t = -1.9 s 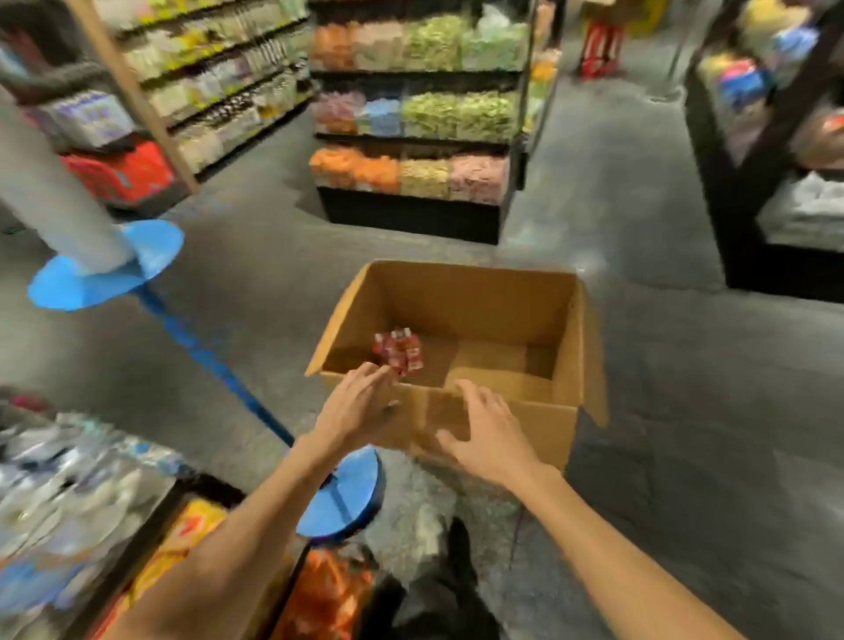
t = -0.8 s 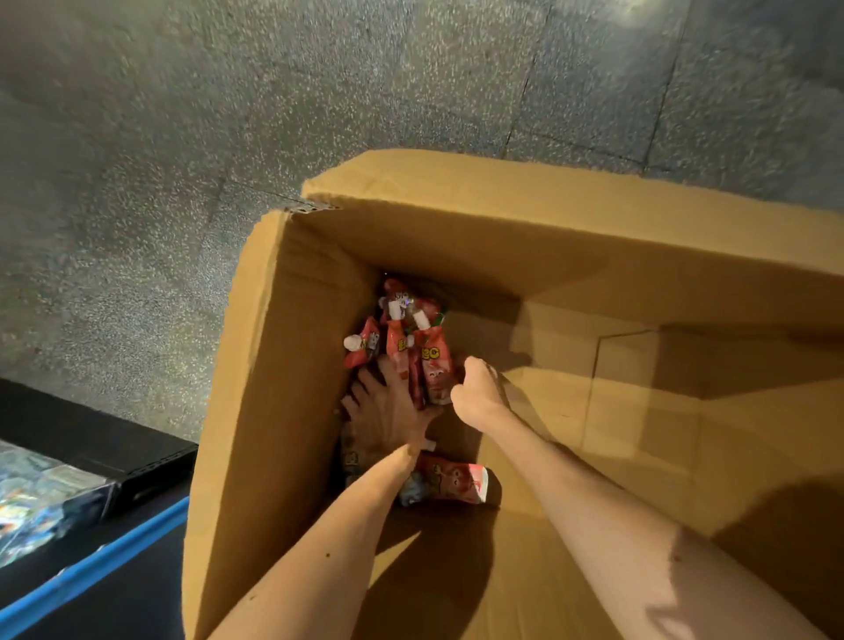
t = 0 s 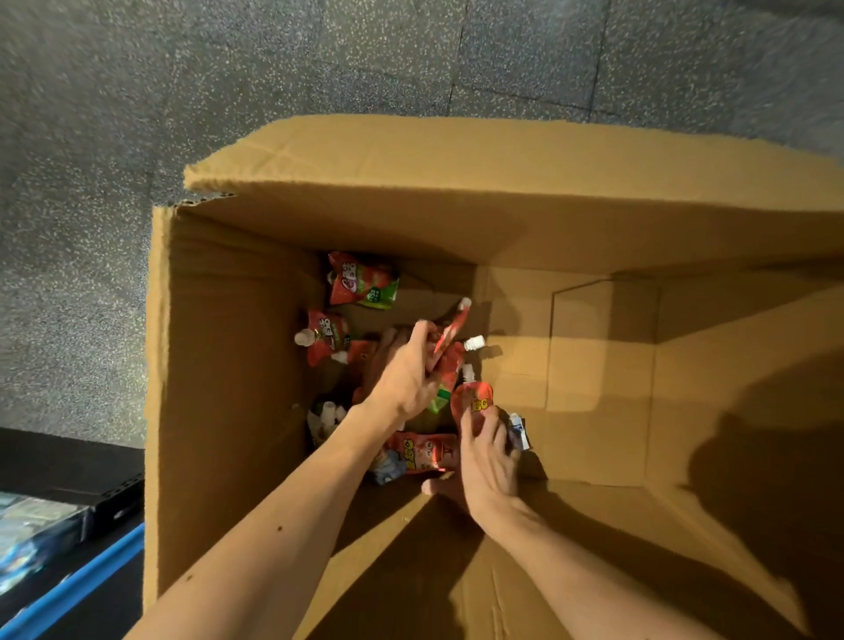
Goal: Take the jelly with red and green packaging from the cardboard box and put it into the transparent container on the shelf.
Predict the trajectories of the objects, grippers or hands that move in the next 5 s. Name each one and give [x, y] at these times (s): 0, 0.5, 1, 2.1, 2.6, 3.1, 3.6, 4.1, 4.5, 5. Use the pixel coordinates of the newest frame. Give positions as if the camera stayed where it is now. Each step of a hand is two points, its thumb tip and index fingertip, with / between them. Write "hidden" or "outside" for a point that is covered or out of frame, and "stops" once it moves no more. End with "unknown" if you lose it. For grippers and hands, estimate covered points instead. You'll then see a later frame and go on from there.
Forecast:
red and green jelly pouch: [446, 376] [474, 388] [462, 380] hidden hidden hidden hidden hidden hidden hidden
red jelly pouch: [472, 402] [511, 412] [555, 422] hidden hidden hidden hidden hidden hidden hidden
red jelly pouch: [426, 453] [457, 436] [506, 422] outside hidden hidden hidden hidden hidden hidden
left hand: [457, 360]/[438, 341] [461, 414]/[477, 346] [453, 391]/[451, 390] unknown
right hand: [470, 462]/[476, 399] [493, 423]/[482, 400] [531, 425]/[536, 394] outside unknown

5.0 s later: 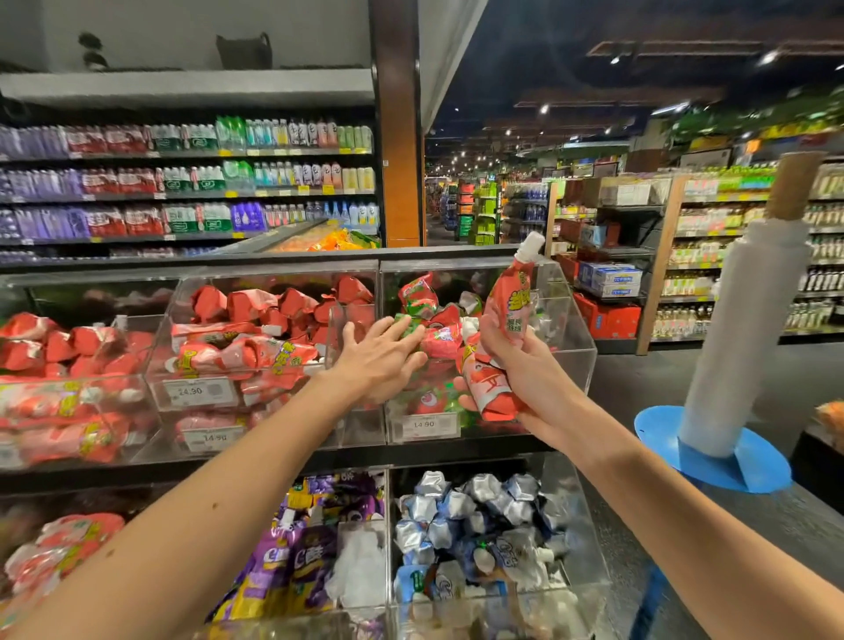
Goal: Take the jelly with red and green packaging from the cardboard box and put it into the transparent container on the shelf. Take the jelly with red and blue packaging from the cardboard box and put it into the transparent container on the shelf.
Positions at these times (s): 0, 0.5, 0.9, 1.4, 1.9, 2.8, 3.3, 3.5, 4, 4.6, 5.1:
red jelly pouch: [509, 303] [344, 353] outside outside outside outside [6, 359] [9, 365] outside hidden hidden
red jelly pouch: [487, 380] [365, 461] [156, 465] outside outside outside hidden hidden hidden hidden hidden
left hand: [422, 351]/[422, 324] [372, 400]/[352, 379] outside/[7, 474] outside outside outside outside/[8, 336] outside/[11, 347] outside outside outside
right hand: [477, 317]/[466, 320] [334, 420]/[328, 367] [98, 518]/[151, 426] outside/[10, 419] outside [109, 342]/[132, 330] [34, 346]/[35, 339] [40, 351]/[37, 348] outside/[7, 350] outside outside

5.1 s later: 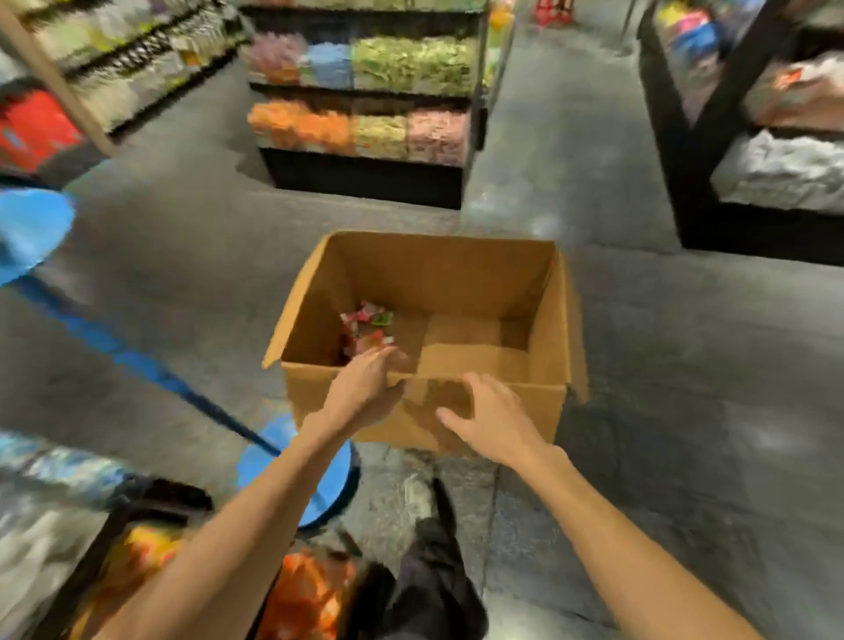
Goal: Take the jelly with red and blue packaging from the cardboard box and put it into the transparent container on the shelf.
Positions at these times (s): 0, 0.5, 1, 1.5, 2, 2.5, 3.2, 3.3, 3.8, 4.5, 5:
bunch of red jelly pouches: hidden [374, 331] [374, 331] [388, 330] [414, 292] [407, 223] [63, 401] outside hidden hidden hidden
red jelly pouch: hidden hidden hidden hidden [394, 314] [374, 252] outside outside outside hidden outside
white and blue jelly pouch: hidden [391, 367] [394, 403] [428, 387] [444, 332] [447, 243] [137, 288] [16, 387] outside outside outside
left hand: [406, 379]/[403, 359] [374, 359]/[359, 343] [386, 370]/[381, 329] [388, 361]/[386, 342] [413, 315]/[409, 322] [403, 248]/[405, 248] [41, 362]/[73, 357] outside outside unknown
right hand: [438, 405]/[458, 372] [397, 361]/[408, 356] [410, 408]/[412, 395] [429, 393]/[442, 396] [434, 338]/[440, 342] [429, 256]/[423, 251] [94, 354]/[77, 354] outside outside outside outside

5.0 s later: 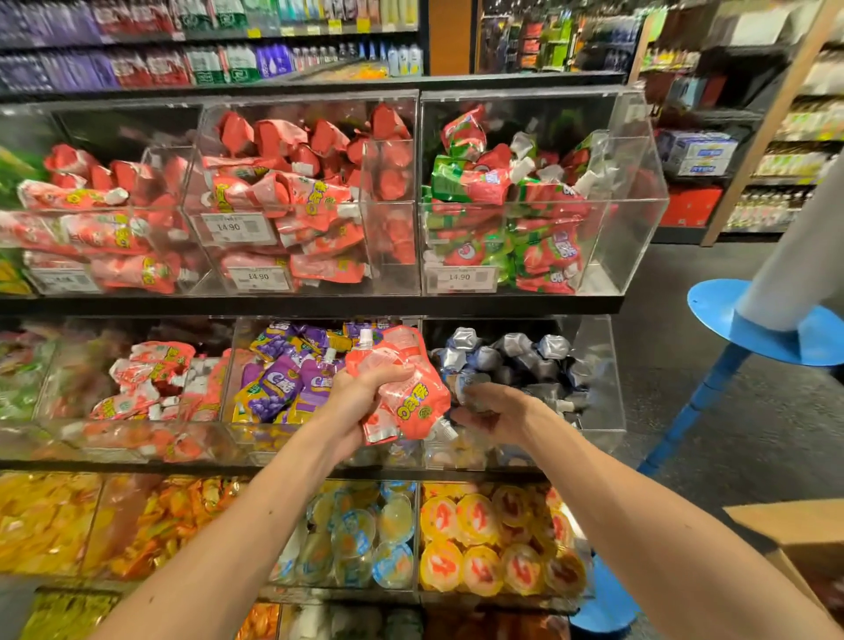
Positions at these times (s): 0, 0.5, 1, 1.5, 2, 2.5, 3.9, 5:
bunch of red jelly pouches: [414, 389] [393, 359] [172, 316] [40, 237] [105, 138] [118, 162] [84, 154] [97, 149]
red jelly pouch: [372, 389] [354, 376] [130, 315] [2, 237] [52, 147] [144, 207] [72, 191] [72, 191]
left hand: [416, 378]/[407, 369] [363, 319]/[395, 345] [111, 282]/[120, 275] outside [2, 151]/[14, 132] [55, 183]/[93, 189] outside [63, 155]/[83, 118]
right hand: [460, 394]/[453, 398] [366, 399]/[369, 375] [127, 322]/[136, 314] outside/[19, 235] [69, 125]/[95, 138] [80, 164]/[113, 165] [41, 112]/[75, 134] [130, 150]/[112, 133]

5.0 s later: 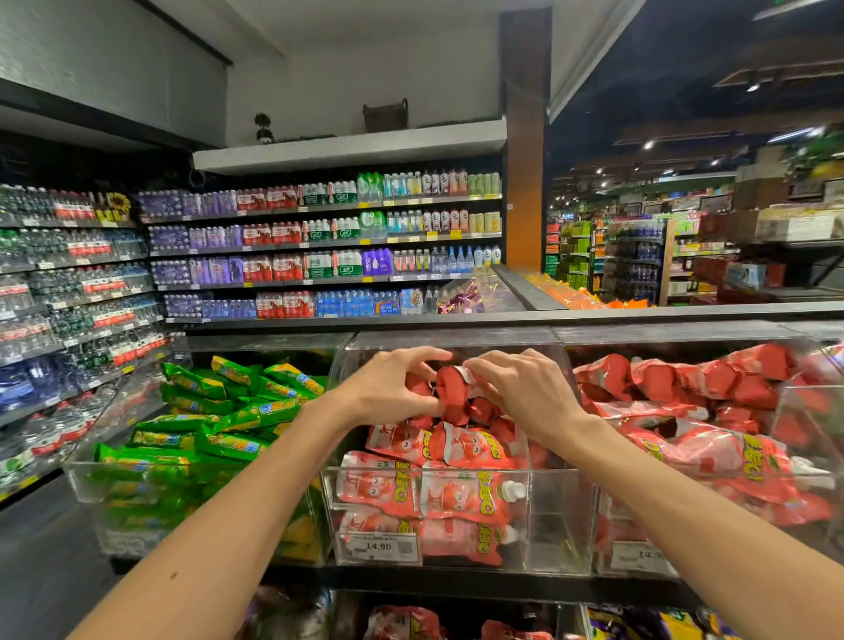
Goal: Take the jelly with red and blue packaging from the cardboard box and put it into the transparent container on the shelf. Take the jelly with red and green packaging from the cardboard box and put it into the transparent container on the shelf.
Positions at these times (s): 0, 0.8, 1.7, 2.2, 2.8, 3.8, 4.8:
left hand: [444, 403]/[453, 359] [449, 384]/[445, 362] unknown
right hand: [481, 387]/[473, 372] [466, 404]/[467, 379] unknown

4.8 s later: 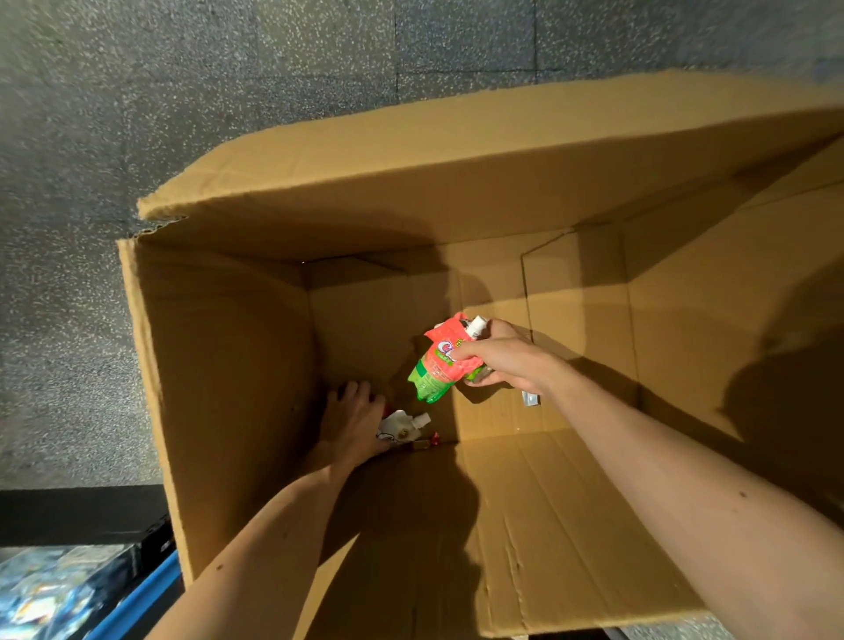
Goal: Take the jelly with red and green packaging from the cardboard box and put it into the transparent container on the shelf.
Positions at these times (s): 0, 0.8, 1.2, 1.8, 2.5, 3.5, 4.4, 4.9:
white and blue jelly pouch: [398, 426] [418, 442] hidden hidden hidden outside hidden hidden
pair of red and green jelly pouches: [446, 358] [504, 386] hidden hidden hidden hidden hidden hidden
left hand: [392, 439]/[377, 394] [420, 423]/[440, 420] unknown
right hand: [450, 358]/[459, 336] [500, 397]/[491, 364] unknown

